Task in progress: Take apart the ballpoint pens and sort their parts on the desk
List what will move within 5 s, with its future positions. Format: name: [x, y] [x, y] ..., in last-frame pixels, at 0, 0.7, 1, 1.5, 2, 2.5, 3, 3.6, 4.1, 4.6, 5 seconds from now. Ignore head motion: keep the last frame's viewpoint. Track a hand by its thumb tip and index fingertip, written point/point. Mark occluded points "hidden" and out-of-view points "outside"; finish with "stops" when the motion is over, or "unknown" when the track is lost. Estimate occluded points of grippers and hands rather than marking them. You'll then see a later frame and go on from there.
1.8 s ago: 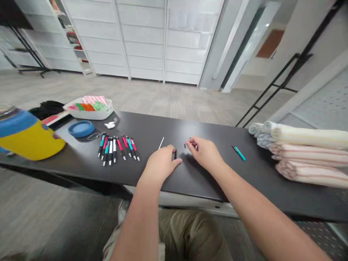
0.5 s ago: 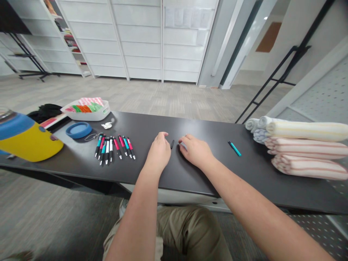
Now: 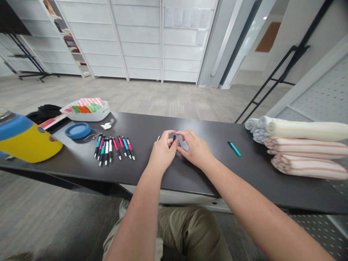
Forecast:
black rubber pen grip: [174, 138] [177, 142] [175, 144] [174, 145] [175, 144] [177, 145] [178, 144] [175, 146] stops
left hand: [177, 141]/[176, 133] [170, 146]/[170, 144] [169, 145]/[169, 143] [167, 142]/[168, 141] [167, 144]/[173, 145] [168, 146]/[173, 146] [169, 146]/[173, 147] [171, 145]/[171, 143] [169, 145]/[171, 143] [170, 144]/[172, 145] [171, 145]/[173, 146]
right hand: [177, 146]/[176, 135] [177, 147]/[179, 140] [174, 150]/[177, 142] [174, 149]/[177, 142] [172, 149]/[173, 143] [174, 150]/[178, 144] [176, 148]/[179, 142] [174, 150]/[177, 144] [172, 149]/[176, 143] [184, 146]/[180, 143] [182, 146]/[180, 143]

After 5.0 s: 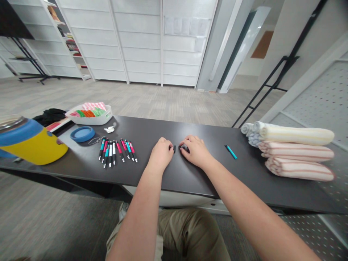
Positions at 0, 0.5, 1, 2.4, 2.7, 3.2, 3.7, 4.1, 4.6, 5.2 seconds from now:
small pen spring: hidden hidden hidden [183, 145] [183, 146] [185, 146] [205, 128] [194, 138] [193, 144] [193, 144]
left hand: [172, 148]/[174, 149] [172, 148]/[174, 148] [173, 148]/[174, 149] [175, 147]/[176, 146] [179, 150]/[180, 148] [179, 151]/[180, 149] [178, 151]/[179, 149] [180, 152]/[181, 151] [180, 152]/[180, 150] [181, 153]/[182, 148]
right hand: [182, 149]/[181, 146] [184, 149]/[179, 145] [183, 149]/[180, 146] [188, 144]/[185, 142] [185, 147]/[184, 146] [187, 145]/[187, 146] [207, 128]/[203, 126] [196, 139]/[195, 139] [196, 145]/[194, 144] [196, 145]/[194, 144]

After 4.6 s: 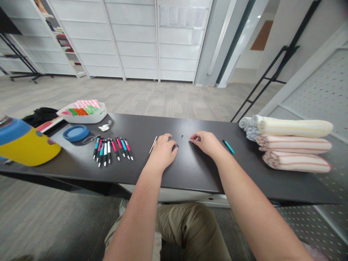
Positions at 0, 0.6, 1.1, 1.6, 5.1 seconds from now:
silver pen tip: [182, 136] [182, 136] [182, 137] [181, 139] [201, 143]
right hand: [192, 141]/[191, 141] [193, 141]/[191, 140] [183, 141]/[179, 135] [184, 138]/[181, 138] unknown

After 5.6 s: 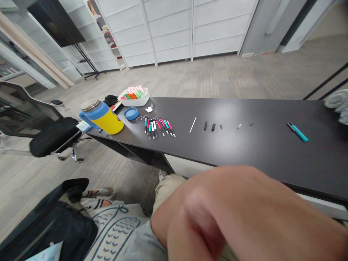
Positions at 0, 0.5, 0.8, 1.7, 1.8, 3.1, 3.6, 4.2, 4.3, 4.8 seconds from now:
pink ballpoint pen: [170, 128] [170, 128] [170, 128] [170, 128] [170, 128] [170, 128] [172, 125] [175, 121] [176, 121] [182, 119]
white ink refill: [192, 125] [192, 125] [192, 125] [192, 125] [192, 125] [199, 118] [204, 114] stops

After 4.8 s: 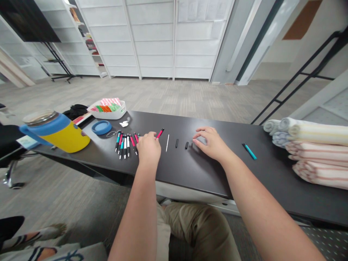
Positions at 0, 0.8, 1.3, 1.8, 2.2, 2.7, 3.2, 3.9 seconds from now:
pink ballpoint pen: [158, 136] [185, 137] [186, 143] stops
left hand: [156, 139]/[157, 135] [182, 140]/[181, 137] [184, 136]/[187, 137] [192, 148]/[191, 144] [192, 147]/[189, 146] [189, 145]/[187, 146] [189, 145]/[188, 147] [190, 146]/[188, 149]
right hand: [195, 140]/[194, 140] [194, 138]/[192, 138] [188, 151]/[187, 155] [194, 135]/[201, 150] [193, 136]/[202, 150] [191, 138]/[196, 147] [193, 144]/[193, 142] [193, 146]/[194, 145]

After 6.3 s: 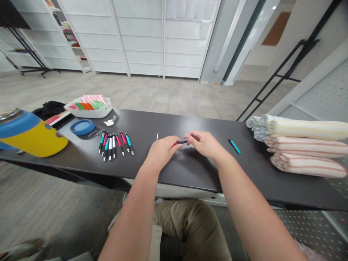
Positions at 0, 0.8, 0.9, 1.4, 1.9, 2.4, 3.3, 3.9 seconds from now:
black rubber pen grip: [184, 141] [183, 139] [183, 139] [183, 137] [183, 136] [184, 135] [181, 142] [177, 144]
left hand: [181, 145]/[181, 144] [183, 141]/[177, 144] [183, 140]/[177, 144] [184, 139]/[177, 146] [182, 139]/[178, 141] [185, 137]/[177, 144] [150, 120]/[152, 136] [153, 120]/[155, 135]
right hand: [186, 137]/[187, 142] [181, 134]/[183, 142] [182, 133]/[184, 142] [184, 131]/[182, 138] [184, 132]/[184, 138] [185, 130]/[183, 134] [181, 143]/[182, 140] [178, 146]/[182, 144]

